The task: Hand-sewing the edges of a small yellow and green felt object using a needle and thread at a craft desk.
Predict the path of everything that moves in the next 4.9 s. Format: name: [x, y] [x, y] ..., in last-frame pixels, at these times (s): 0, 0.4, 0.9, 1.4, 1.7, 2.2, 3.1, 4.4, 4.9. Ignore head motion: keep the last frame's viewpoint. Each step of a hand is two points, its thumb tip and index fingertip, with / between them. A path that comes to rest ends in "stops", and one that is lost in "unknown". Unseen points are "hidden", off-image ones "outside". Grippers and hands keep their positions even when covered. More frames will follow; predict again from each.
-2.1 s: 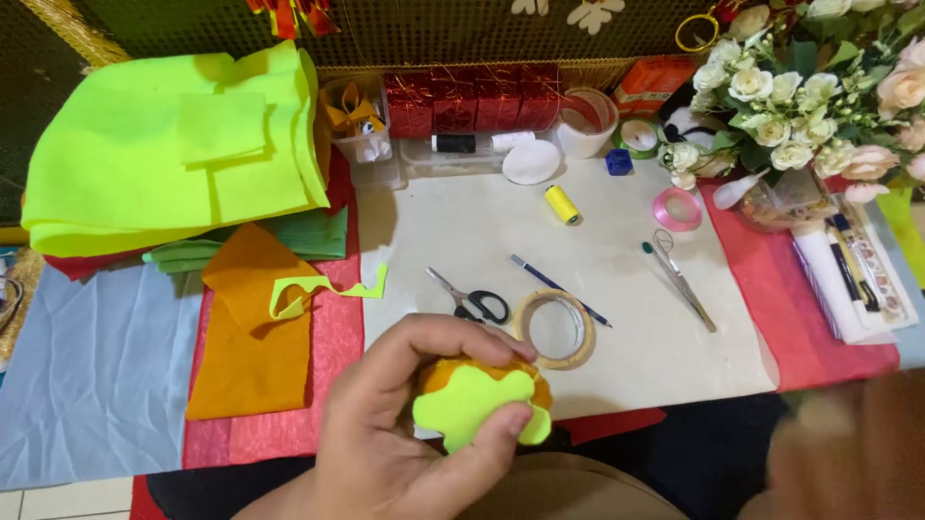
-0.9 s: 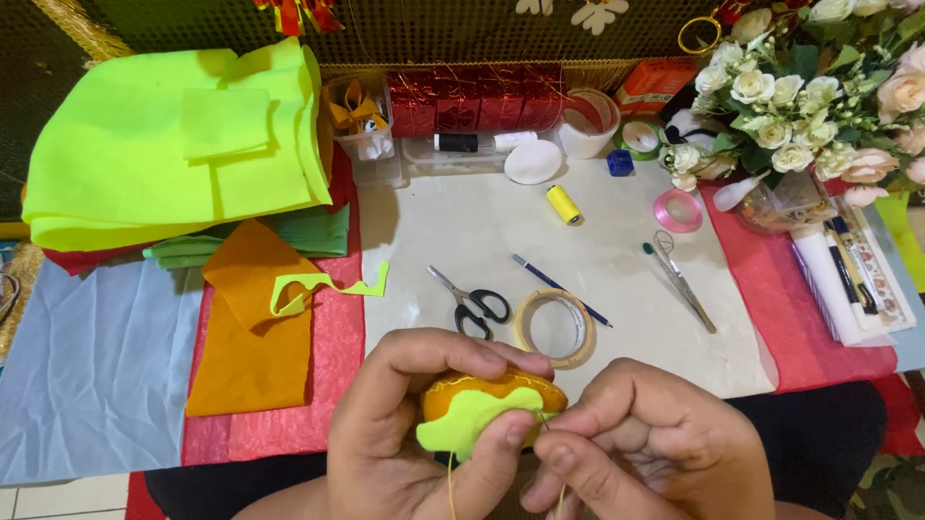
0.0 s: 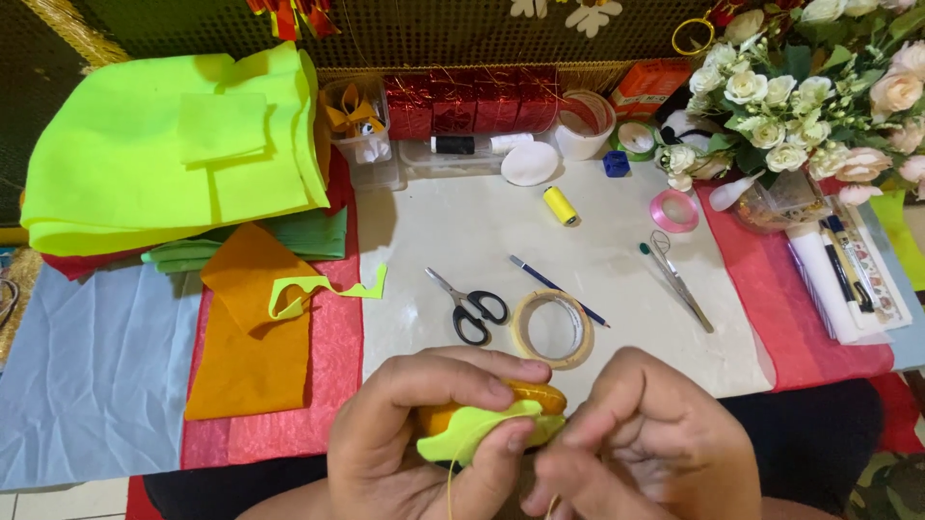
round orange and green felt piece: [488, 422] [484, 439] [489, 451] [492, 449] [493, 451] [493, 452] [506, 455] [509, 414] [493, 410]
sewing needle with yellow thread: [542, 432] [542, 445] [561, 470] [567, 461] [569, 467] [569, 466] hidden [652, 239] [672, 197]
left hand: [521, 419]/[491, 390] [518, 436]/[506, 408] [518, 461]/[518, 413] [521, 462]/[521, 415] [524, 464]/[530, 424] [526, 461]/[528, 422] [540, 471]/[550, 427] [543, 420]/[503, 348] [526, 410]/[486, 337]
right hand: [548, 454]/[574, 464] [543, 477]/[555, 483] [563, 470]/[581, 494] [567, 465]/[603, 478] [570, 471]/[601, 496] [564, 470]/[586, 481] [557, 492]/[615, 435] [662, 234]/[643, 253] [696, 223]/[641, 125]

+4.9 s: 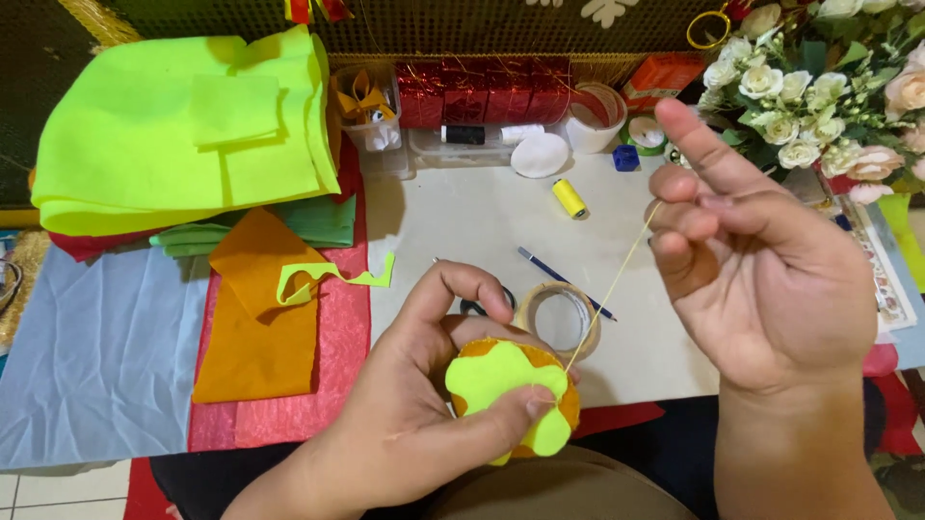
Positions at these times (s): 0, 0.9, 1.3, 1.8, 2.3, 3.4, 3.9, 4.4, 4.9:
round orange and green felt piece: [510, 397] [524, 421] [524, 414] [501, 341] [468, 291] [481, 341] [494, 347] [497, 353] [492, 374]
sewing needle with yellow thread: [694, 188] [827, 112] [804, 116] hidden hidden [566, 392] [558, 392] [559, 391] [560, 406]
left hand: [544, 398]/[503, 325] [560, 429]/[528, 355] [558, 425]/[545, 367] [514, 366]/[479, 281] [502, 318]/[488, 247] [529, 368]/[508, 306] [540, 378]/[520, 316] [539, 381]/[521, 317] [531, 391]/[519, 336]
right hand: [719, 213]/[663, 114] [822, 94]/[820, 57] [823, 92]/[812, 52] outside outside [560, 417]/[581, 414] [553, 426]/[583, 426] [553, 418]/[582, 418] [560, 423]/[578, 420]

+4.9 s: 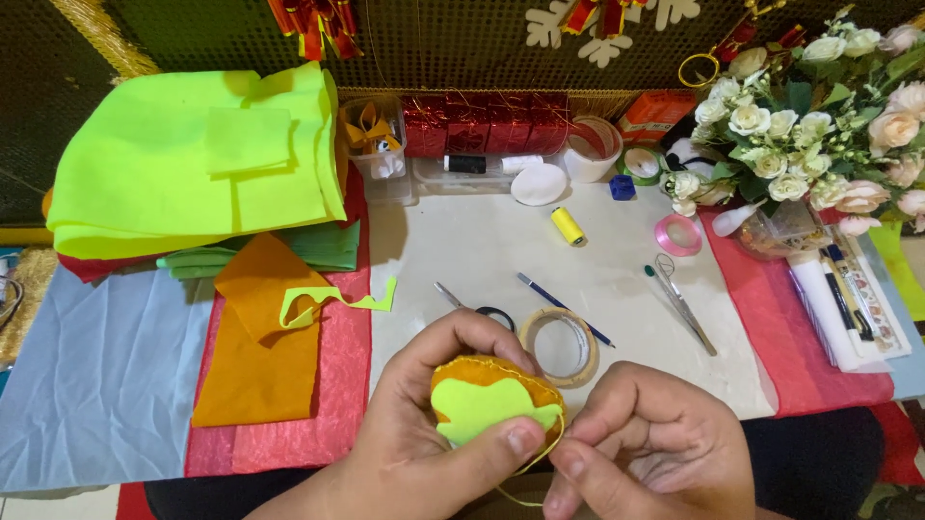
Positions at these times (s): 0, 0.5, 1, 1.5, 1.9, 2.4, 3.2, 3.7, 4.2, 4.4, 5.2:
round orange and green felt piece: [496, 407] [490, 415] [485, 418] [486, 421] [489, 422] [487, 415] [489, 418] [494, 414] [493, 415] [503, 421] [516, 407]
sewing needle with yellow thread: [561, 439] [554, 447] [552, 453] [551, 454] [553, 446] [549, 436] [555, 434] [554, 432] [554, 445] [562, 454] [557, 393]
left hand: [533, 426]/[522, 370] [532, 426]/[529, 399] [528, 423]/[527, 404] [525, 420]/[529, 412] [532, 425]/[531, 416] [528, 413]/[525, 401] [529, 409]/[530, 400] [530, 404]/[532, 398] [528, 406]/[535, 402] [541, 414]/[549, 409] [557, 401]/[548, 392]
right hand: [561, 456]/[579, 453] [549, 463]/[566, 450] [543, 467]/[562, 450] [551, 468]/[555, 457] [547, 455]/[553, 470] [560, 438]/[563, 442] [558, 442]/[563, 446] [560, 446]/[568, 434] [552, 476]/[564, 428] [552, 495]/[572, 423] [565, 391]/[561, 379]

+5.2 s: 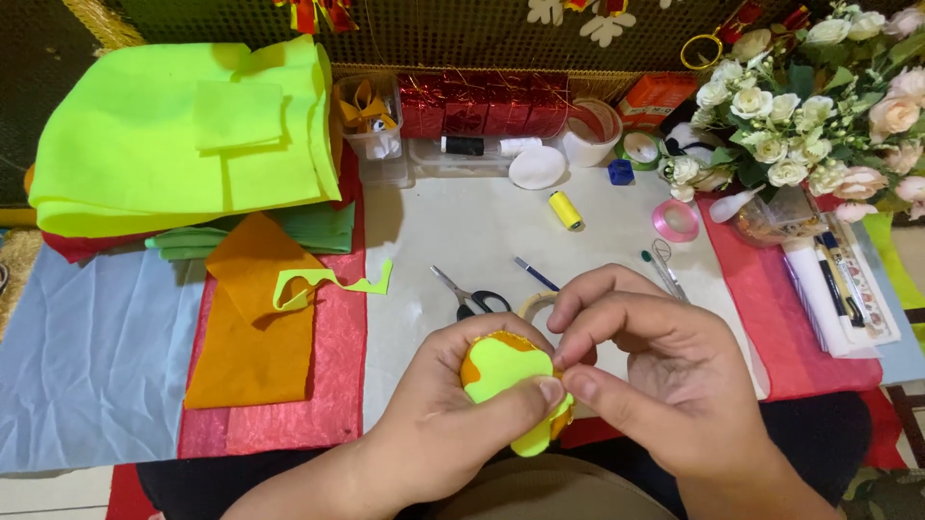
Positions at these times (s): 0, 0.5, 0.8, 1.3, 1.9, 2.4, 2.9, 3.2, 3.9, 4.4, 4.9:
round orange and green felt piece: [516, 390] [513, 386] [527, 402] [528, 409] [498, 370] [505, 376] [503, 375] [504, 380] [534, 406] [540, 422] [520, 389]
sewing needle with yellow thread: [559, 376] [571, 360] [672, 263] [780, 185] [663, 270] [651, 279] [642, 293] [676, 253] [761, 155] [826, 81] [912, 178]
left hand: [558, 384]/[549, 375] [554, 378]/[546, 366] [570, 396]/[560, 389] [573, 404]/[563, 402] [534, 357]/[531, 347] [548, 367]/[531, 353] [546, 366]/[529, 351] [549, 371]/[534, 357] [582, 404]/[567, 382] [590, 431]/[579, 405] [571, 408]/[552, 359]
right hand: [568, 373]/[564, 362] [587, 338]/[570, 347] [671, 263]/[646, 276] [800, 159]/[764, 167] [572, 394]/[587, 348] [600, 388]/[597, 381] [580, 382]/[586, 377] [765, 314]/[701, 315] [867, 150]/[921, 73] [801, 118]/[818, 68] [881, 198]/[881, 179]

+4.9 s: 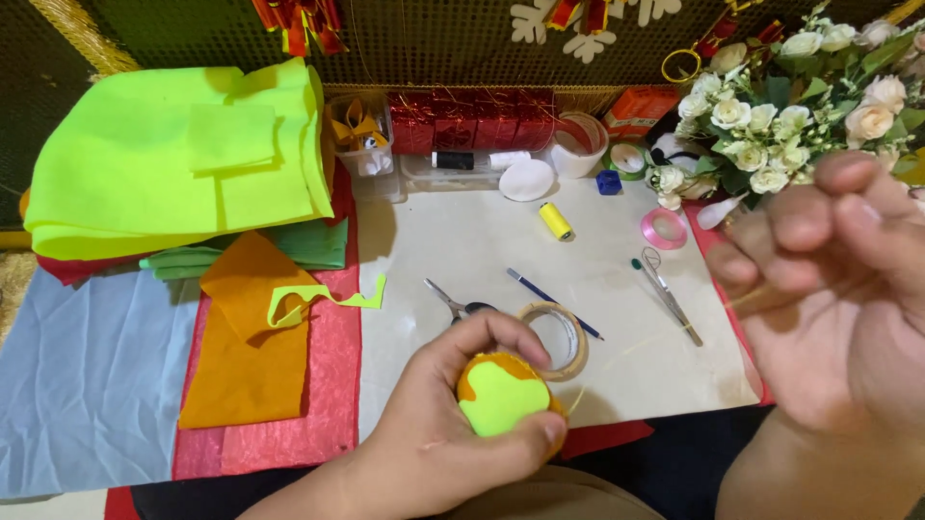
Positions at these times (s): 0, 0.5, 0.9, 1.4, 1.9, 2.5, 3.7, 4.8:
round orange and green felt piece: [509, 402] [505, 363] [489, 366] [480, 384] [485, 387] [482, 395] [479, 424] [476, 435]
sewing needle with yellow thread: [867, 191] [708, 324] [605, 410] [556, 422] [556, 419] [548, 408] [553, 449] [557, 450]
left hand: [559, 419]/[540, 371] [556, 418]/[536, 359] [531, 398]/[519, 355] [528, 420]/[505, 376] [531, 420]/[508, 385] [525, 415]/[512, 402] [519, 422]/[475, 376] [519, 440]/[484, 384]
right hand: [841, 210]/[838, 193] outside [607, 422]/[596, 402] [566, 438]/[566, 435] [565, 433]/[567, 435] [556, 424]/[558, 424] [572, 496]/[558, 455] [560, 462]/[567, 458]

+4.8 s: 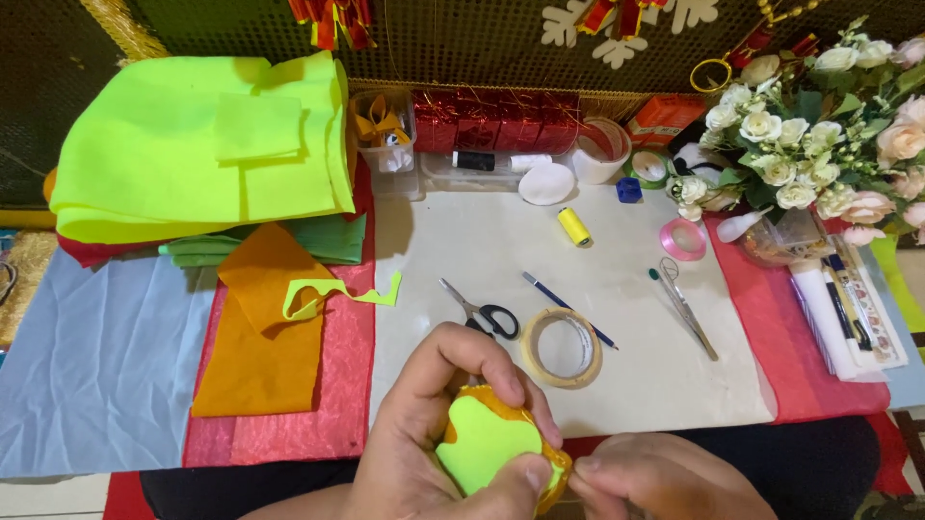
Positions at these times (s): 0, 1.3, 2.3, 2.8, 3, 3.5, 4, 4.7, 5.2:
round orange and green felt piece: [500, 448] [510, 451] [511, 450] [513, 454] [511, 453] [516, 457] [520, 462] [518, 456] [526, 434]
sewing needle with yellow thread: [572, 464] [577, 467] [580, 464] [584, 472] [584, 474] [586, 467] [592, 471] [586, 443] [582, 423]
left hand: [545, 455]/[510, 396] [544, 461]/[545, 409] [547, 449]/[543, 398] [550, 455]/[545, 404] [548, 453]/[543, 402] [556, 458]/[553, 410] [560, 472]/[564, 419] [557, 459]/[554, 399] [566, 444]/[534, 345]
right hand: [576, 477]/[583, 473] [592, 480]/[593, 464] [596, 478]/[591, 473] [601, 482]/[599, 489] [598, 483]/[602, 490] [596, 471]/[606, 470] [600, 470]/[602, 461] [610, 499]/[589, 425] [592, 424]/[597, 403]

